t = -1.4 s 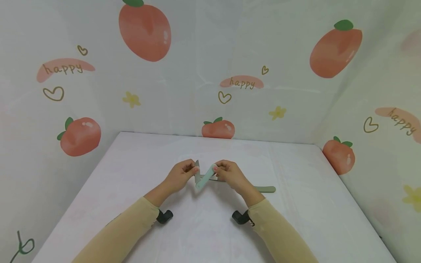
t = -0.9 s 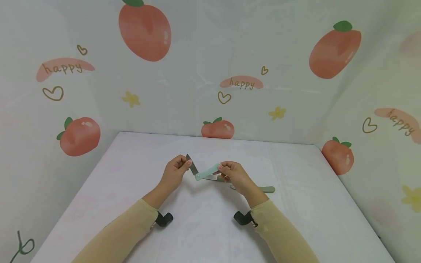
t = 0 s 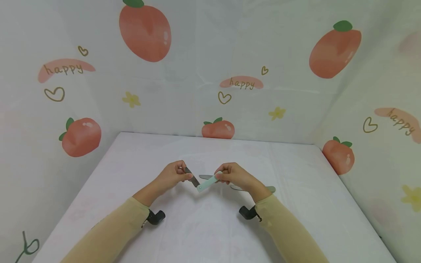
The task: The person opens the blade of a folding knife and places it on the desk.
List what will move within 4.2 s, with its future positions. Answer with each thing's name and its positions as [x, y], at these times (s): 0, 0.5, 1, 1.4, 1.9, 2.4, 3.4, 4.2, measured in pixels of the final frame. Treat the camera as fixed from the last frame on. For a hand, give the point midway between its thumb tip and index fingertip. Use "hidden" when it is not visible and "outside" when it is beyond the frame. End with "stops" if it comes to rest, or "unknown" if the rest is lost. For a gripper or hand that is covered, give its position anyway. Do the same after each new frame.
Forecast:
mint green folding knife: [203, 186] [203, 175] [203, 163] [202, 161] [201, 165] [201, 173] [199, 183] [200, 186]
left hand: [187, 176] [185, 168] [183, 161] [182, 159] [181, 163] [181, 171] [177, 183] [176, 187]
right hand: [213, 177] [216, 168] [218, 162] [217, 160] [216, 165] [217, 173] [217, 185] [218, 188]

